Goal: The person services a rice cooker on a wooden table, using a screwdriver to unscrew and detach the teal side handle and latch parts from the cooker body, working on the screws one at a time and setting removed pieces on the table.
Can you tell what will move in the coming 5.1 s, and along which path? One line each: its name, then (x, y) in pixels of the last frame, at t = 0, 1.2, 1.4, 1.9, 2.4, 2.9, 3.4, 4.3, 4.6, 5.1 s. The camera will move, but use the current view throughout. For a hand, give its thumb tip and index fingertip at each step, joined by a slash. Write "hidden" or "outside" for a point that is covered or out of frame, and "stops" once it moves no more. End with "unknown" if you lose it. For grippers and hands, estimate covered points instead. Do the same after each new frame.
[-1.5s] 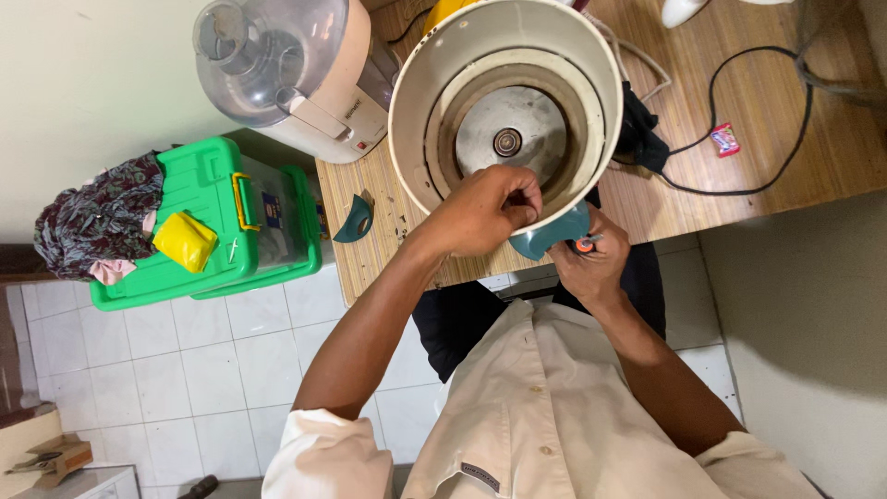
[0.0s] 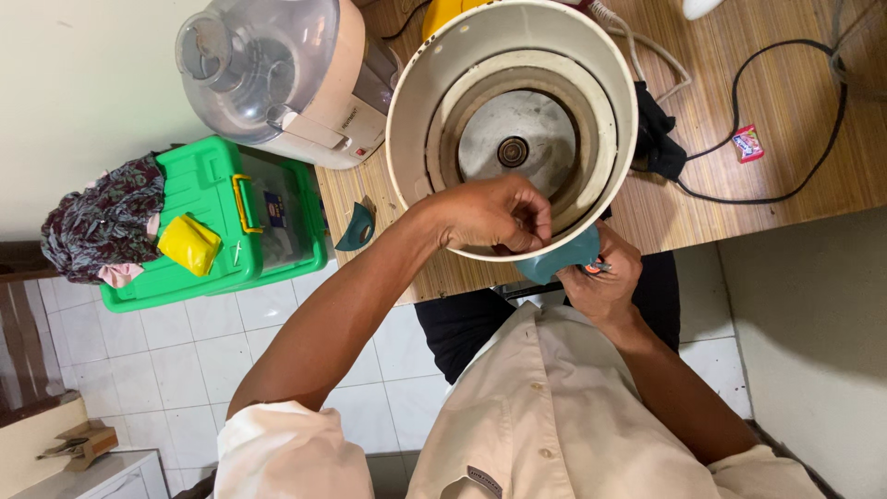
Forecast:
orange and black screwdriver: (593, 268) (593, 266) (592, 267) (594, 267) (595, 267) (593, 268) (595, 272) (603, 258) (642, 234) (607, 293)
teal plastic side handle: (560, 258) (560, 257) (559, 257) (559, 257) (560, 258) (559, 257) (560, 260) (569, 241) (563, 210) (528, 137)
left hand: (536, 254)/(539, 248) (535, 247)/(547, 241) (531, 248)/(545, 244) (543, 245)/(547, 227) (536, 251)/(558, 207) (529, 249)/(570, 185) (537, 251)/(551, 229) (536, 278)/(538, 251) (503, 237)/(521, 217) (505, 176)/(499, 133)
right hand: (545, 250)/(563, 237) (543, 250)/(564, 241) (544, 251)/(561, 243) (545, 250)/(556, 238) (545, 253)/(557, 245) (546, 253)/(561, 241) (549, 254)/(564, 245) (557, 241)/(570, 238) (583, 242)/(613, 218) (604, 348)/(621, 279)

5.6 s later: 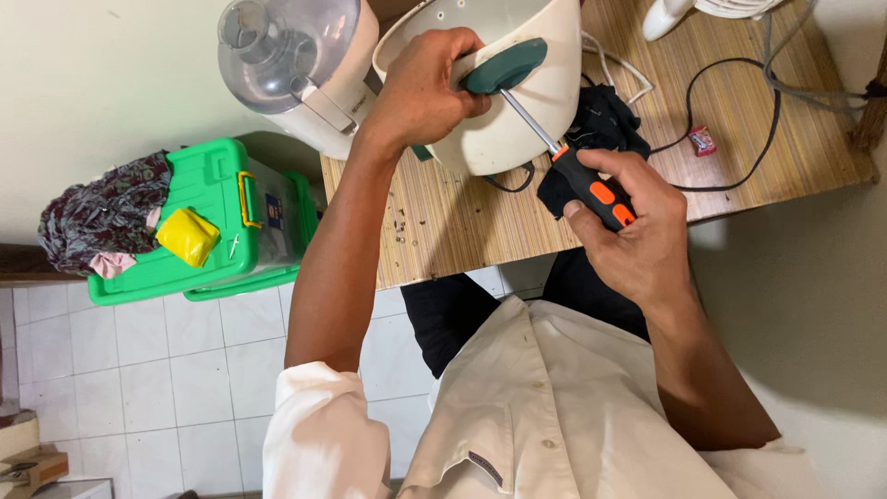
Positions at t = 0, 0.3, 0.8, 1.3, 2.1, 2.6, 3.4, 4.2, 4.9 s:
cream rice cooker body: (485, 72) (482, 74) (483, 78) (497, 96) (497, 128) (499, 126) stops
orange and black screwdriver: (571, 164) (565, 163) (566, 166) (590, 235) (585, 294) (586, 291) (582, 287) (582, 284) (583, 279)
teal plastic side handle: (504, 67) (505, 68) (509, 72) (554, 148) (554, 216) stops
left hand: (486, 103)/(481, 72) (487, 104)/(482, 70) (490, 110)/(486, 74) (505, 172)/(519, 148) (525, 211)/(531, 208) stops
right hand: (571, 205)/(582, 159) (567, 203)/(577, 158) (577, 205)/(575, 160) (606, 256)/(608, 227) (588, 309)/(598, 293) (586, 307)/(601, 291) (579, 302)/(588, 297) (584, 296)/(584, 295) (576, 300)/(593, 287)

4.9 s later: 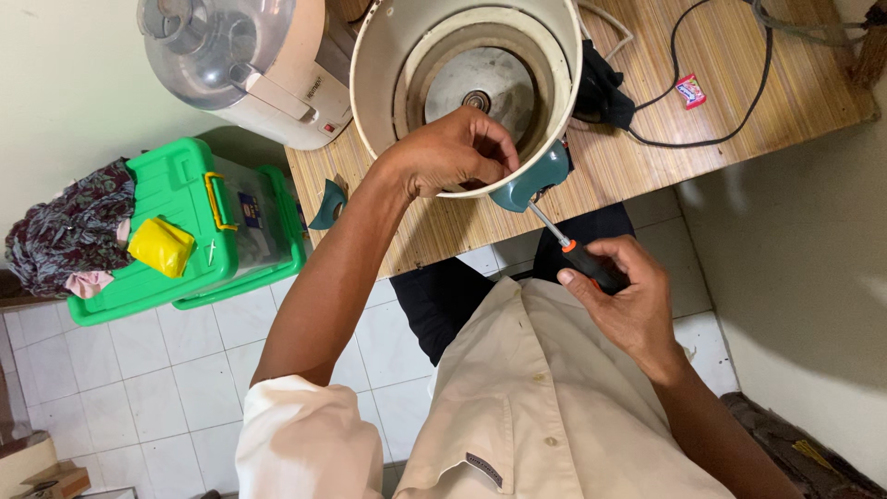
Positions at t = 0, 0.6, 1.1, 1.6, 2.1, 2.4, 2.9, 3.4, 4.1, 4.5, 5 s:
orange and black screwdriver: (571, 248) (566, 252) (561, 254) (563, 253) (563, 253) (565, 252) (555, 262) (560, 260) (567, 255) stops
left hand: (504, 184)/(515, 175) (504, 183)/(517, 173) (503, 183)/(515, 173) (506, 175)/(516, 154) (511, 175)/(524, 156) (513, 173)/(518, 162) (512, 171)/(510, 171) stops
right hand: (565, 271)/(583, 255) (568, 266)/(567, 265) (559, 269)/(557, 266) (561, 268)/(564, 262) (563, 272)/(563, 264) (564, 268)/(571, 257) (560, 279)/(558, 266) (571, 268)/(564, 259) (563, 277)/(576, 261) (568, 277)/(576, 257) (568, 278)/(574, 254)

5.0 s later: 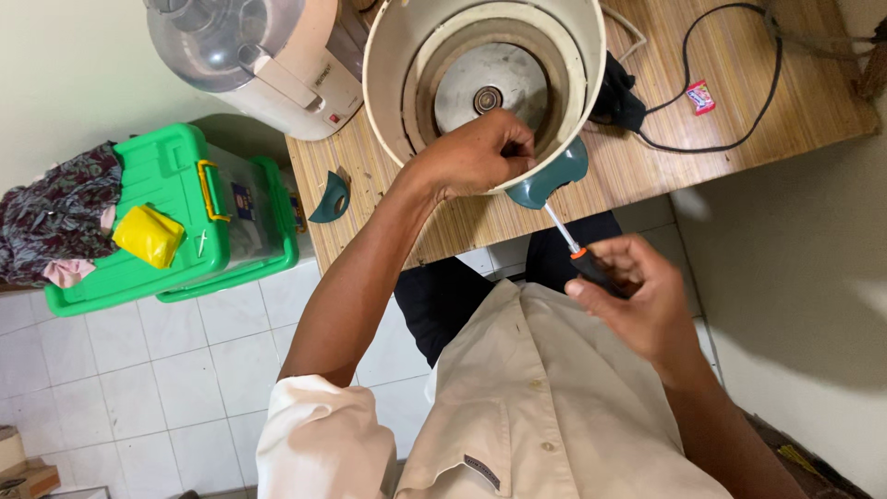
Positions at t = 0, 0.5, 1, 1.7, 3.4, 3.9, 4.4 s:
cream rice cooker body: (484, 79) (484, 77) (484, 82) (483, 79) hidden hidden (444, 70)
orange and black screwdriver: (581, 256) (581, 256) (583, 253) (600, 262) hidden hidden outside
left hand: (526, 170)/(523, 174) (525, 172)/(527, 174) (530, 172)/(534, 170) (526, 159)/(531, 158) (444, 195)/(436, 199) (511, 189)/(471, 156) (471, 222)/(450, 202)
right hand: (583, 281)/(589, 257) (582, 287)/(594, 261) (580, 268)/(596, 252) (608, 272)/(599, 260) unknown

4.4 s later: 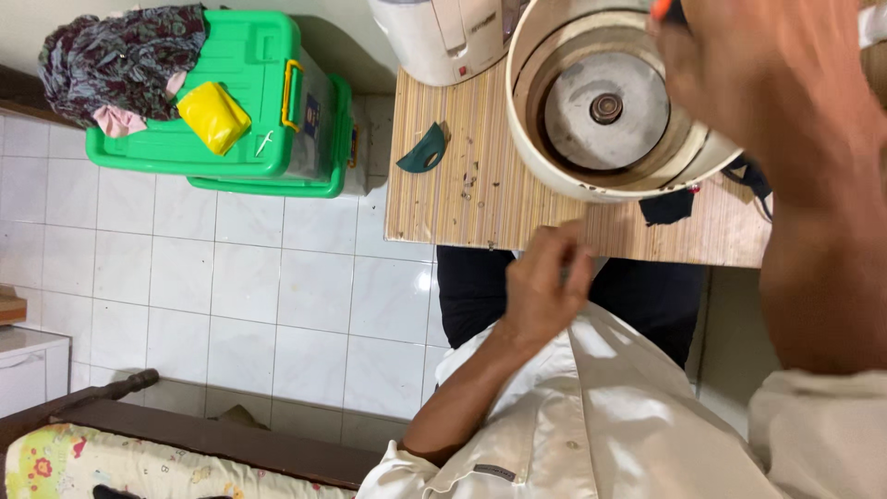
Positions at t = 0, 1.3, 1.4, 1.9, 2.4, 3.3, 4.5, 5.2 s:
cream rice cooker body: (624, 90) (640, 104) (640, 104) (640, 104) (640, 104) (640, 104) (640, 104) (641, 114)
orange and black screwdriver: (665, 10) (577, 244) (571, 250) (590, 261) (596, 267) (610, 253) (687, 250) (690, 245)
teal plastic handle with oval hole: (423, 150) (423, 150) (423, 150) (433, 147) (429, 157) (544, 260) (622, 234) (628, 231)
left hand: (587, 252)/(577, 225) (543, 235)/(537, 225) (536, 245)/(529, 229) (443, 182)/(422, 143) (432, 157)/(429, 156) (546, 268)/(552, 255) (606, 251)/(630, 226) (615, 238)/(604, 209)
right hand: (683, 26)/(689, 18) (544, 248)/(547, 236) (540, 254)/(541, 235) (548, 272)/(556, 267) (551, 279)/(552, 270) (559, 262)/(574, 249) (656, 228)/(687, 219) (662, 222)/(699, 190)

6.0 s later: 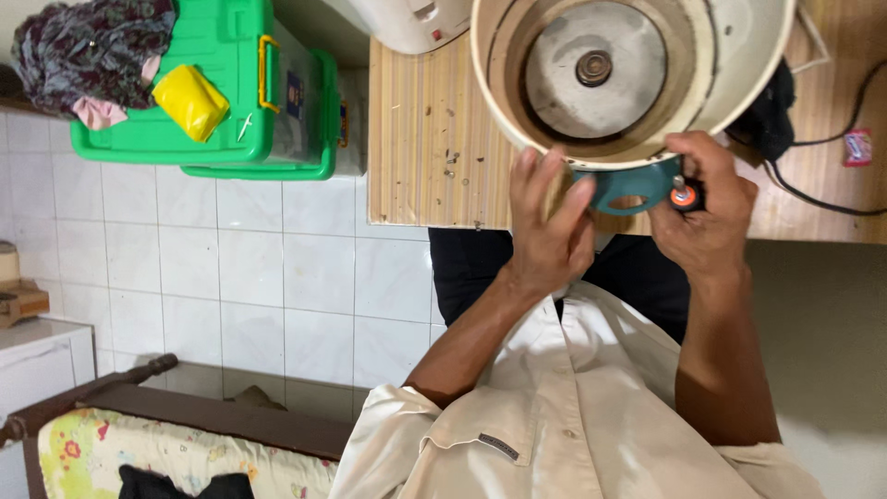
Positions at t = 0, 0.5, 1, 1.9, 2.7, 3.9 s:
cream rice cooker body: (626, 53) (623, 61) (625, 61) (617, 34) (613, 18) (611, 20)
orange and black screwdriver: (682, 195) (681, 197) (685, 200) (666, 199) (663, 191) (666, 188)
teal plastic handle with oval hole: (628, 187) (630, 187) (634, 189) (614, 188) (612, 179) (611, 179)
left hand: (581, 205)/(587, 182) (449, 163)/(440, 150) (443, 173)/(444, 159) (580, 112)/(598, 90) (649, 145)/(661, 141) (626, 156)/(626, 154)
right hand: (648, 175)/(675, 145) (641, 175)/(680, 146) (649, 176)/(688, 148) (638, 177)/(666, 140) (629, 174)/(664, 129) (644, 176)/(670, 128)

